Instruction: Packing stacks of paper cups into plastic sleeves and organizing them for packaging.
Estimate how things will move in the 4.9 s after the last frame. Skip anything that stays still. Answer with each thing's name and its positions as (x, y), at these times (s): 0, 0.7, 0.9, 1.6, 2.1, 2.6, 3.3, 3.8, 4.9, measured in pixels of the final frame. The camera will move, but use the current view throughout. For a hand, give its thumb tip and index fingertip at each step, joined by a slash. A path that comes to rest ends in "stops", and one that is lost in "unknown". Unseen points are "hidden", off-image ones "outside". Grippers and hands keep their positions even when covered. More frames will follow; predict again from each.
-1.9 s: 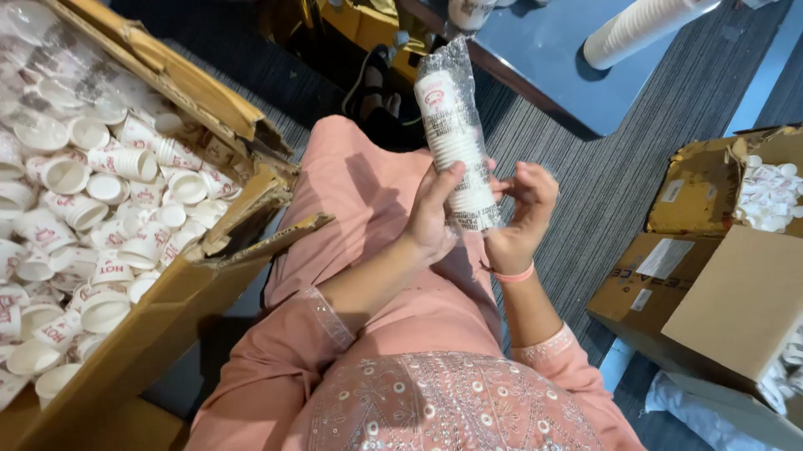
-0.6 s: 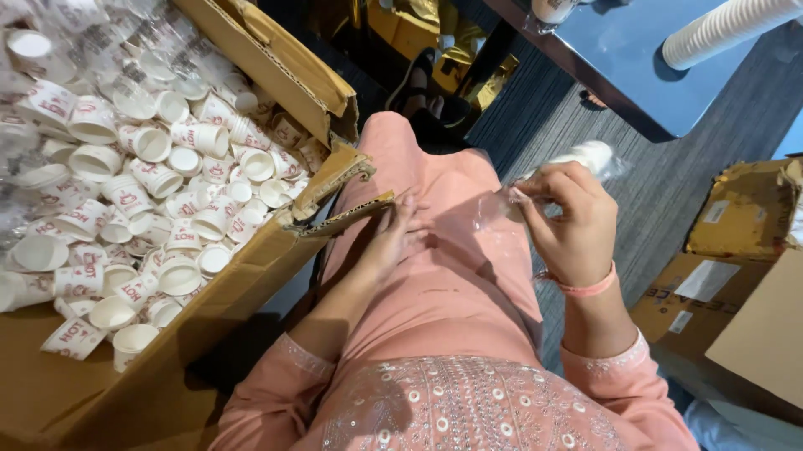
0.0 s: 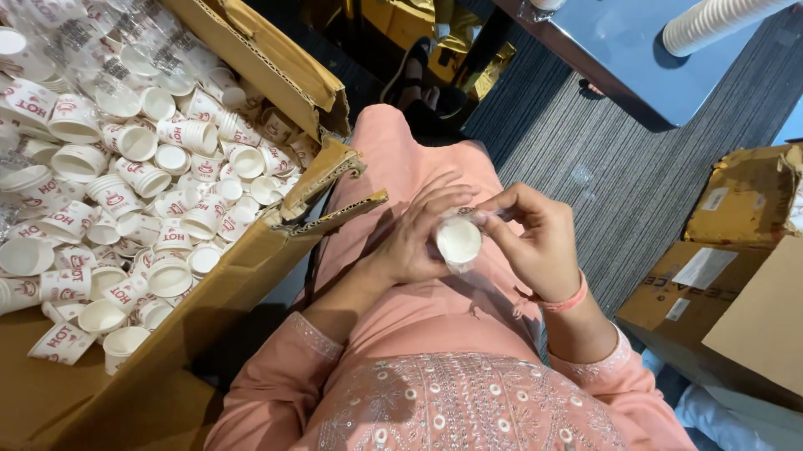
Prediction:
sleeved stack of paper cups: (458, 238) (449, 230) (441, 221) (448, 272) (622, 121) (573, 34) hidden hidden (561, 3)
left hand: (474, 263)/(469, 197) (468, 262)/(460, 210) (456, 237)/(437, 214) (455, 224)/(466, 213) (456, 201)/(461, 178) (436, 388)/(481, 288) (460, 373)/(455, 253) (440, 337)/(425, 218) (164, 48)/(204, 29)
right hand: (480, 216)/(483, 212) (441, 264)/(447, 238) (444, 247)/(447, 223) (489, 216)/(468, 218) (547, 124)/(597, 87) (554, 56)/(588, 44) (428, 198)/(428, 171) (431, 199)/(433, 170) (429, 193)/(430, 178)

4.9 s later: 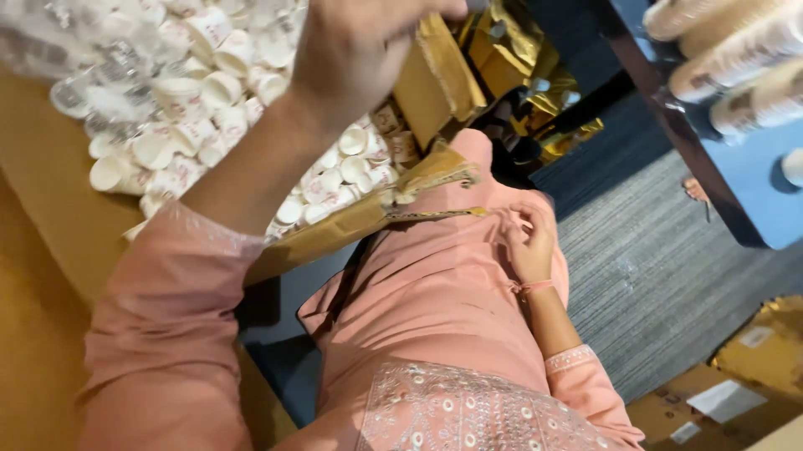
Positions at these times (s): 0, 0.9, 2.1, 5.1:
clear printed plastic sleeve: hidden (734, 326) (732, 168) hidden
left hand: (399, 10)/(450, 9) (557, 220)/(595, 228) (658, 183)/(656, 177) (734, 199)/(734, 201)
right hand: (511, 221)/(518, 207) (650, 220)/(660, 209) (735, 212)/(744, 212) unknown

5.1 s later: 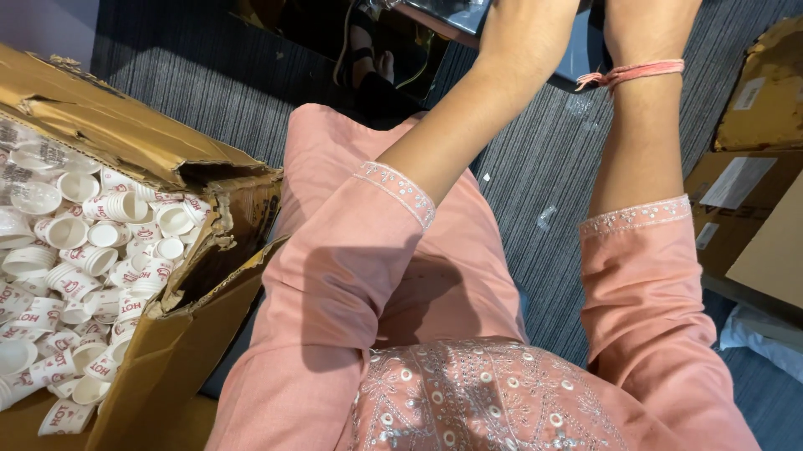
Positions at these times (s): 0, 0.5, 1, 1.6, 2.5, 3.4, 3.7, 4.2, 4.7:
tall stack of white paper cups: hidden outside outside (350, 130) (259, 276) (284, 315) (303, 258) (273, 275) (297, 303)
clear printed plastic sleeve: hidden outside outside (355, 135) (258, 285) (282, 323) (301, 266) (271, 285) (292, 308)
left hand: outside/(559, 1) (595, 10)/outside (544, 30)/outside (389, 163)/(391, 103) (372, 295)/(376, 252) (362, 327)/(330, 238) (353, 260)/(305, 210) (328, 273)/(275, 213) (359, 285)/(325, 253)

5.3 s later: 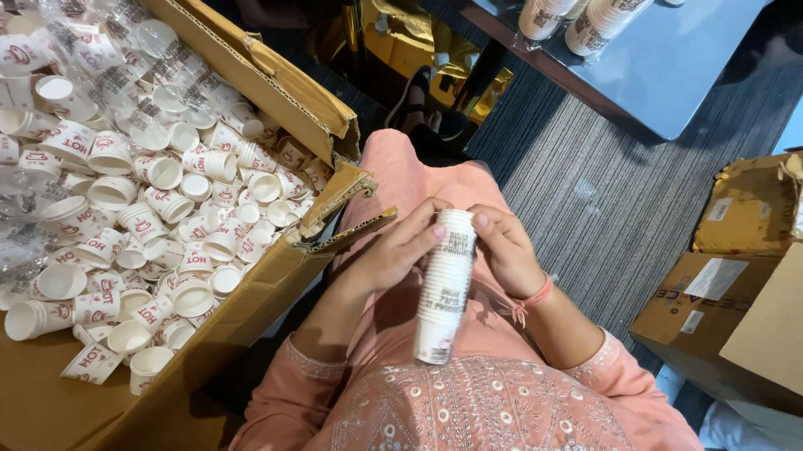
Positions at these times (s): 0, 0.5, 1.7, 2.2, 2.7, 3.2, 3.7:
tall stack of white paper cups: (445, 286) (531, 209) (494, 28) stops
clear printed plastic sleeve: (445, 286) (531, 209) (494, 28) stops
short stack of HOT paper cups: hidden hidden hidden hidden hidden (175, 186) (78, 158)
left hand: (445, 234)/(456, 214) (438, 216)/(443, 199) (128, 221)/(110, 175) (174, 215)/(157, 180) (177, 246)/(153, 225) (57, 249)/(8, 243) (60, 250)/(25, 218)
right hand: (470, 226)/(455, 238) (491, 210)/(516, 168) (416, 237)/(413, 222) (402, 192)/(395, 179) (184, 190)/(156, 185) (217, 199)/(175, 195) (81, 144)/(28, 148)

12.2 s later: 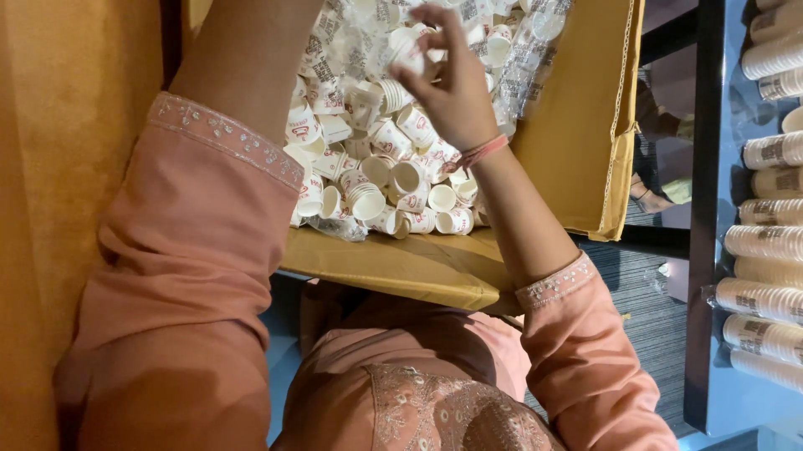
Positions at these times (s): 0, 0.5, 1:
white paper cup with red print: (412, 53) outside (495, 1)
right hand: (385, 86)/(403, 42) (516, 10)/(499, 11) (489, 18)/(476, 4)

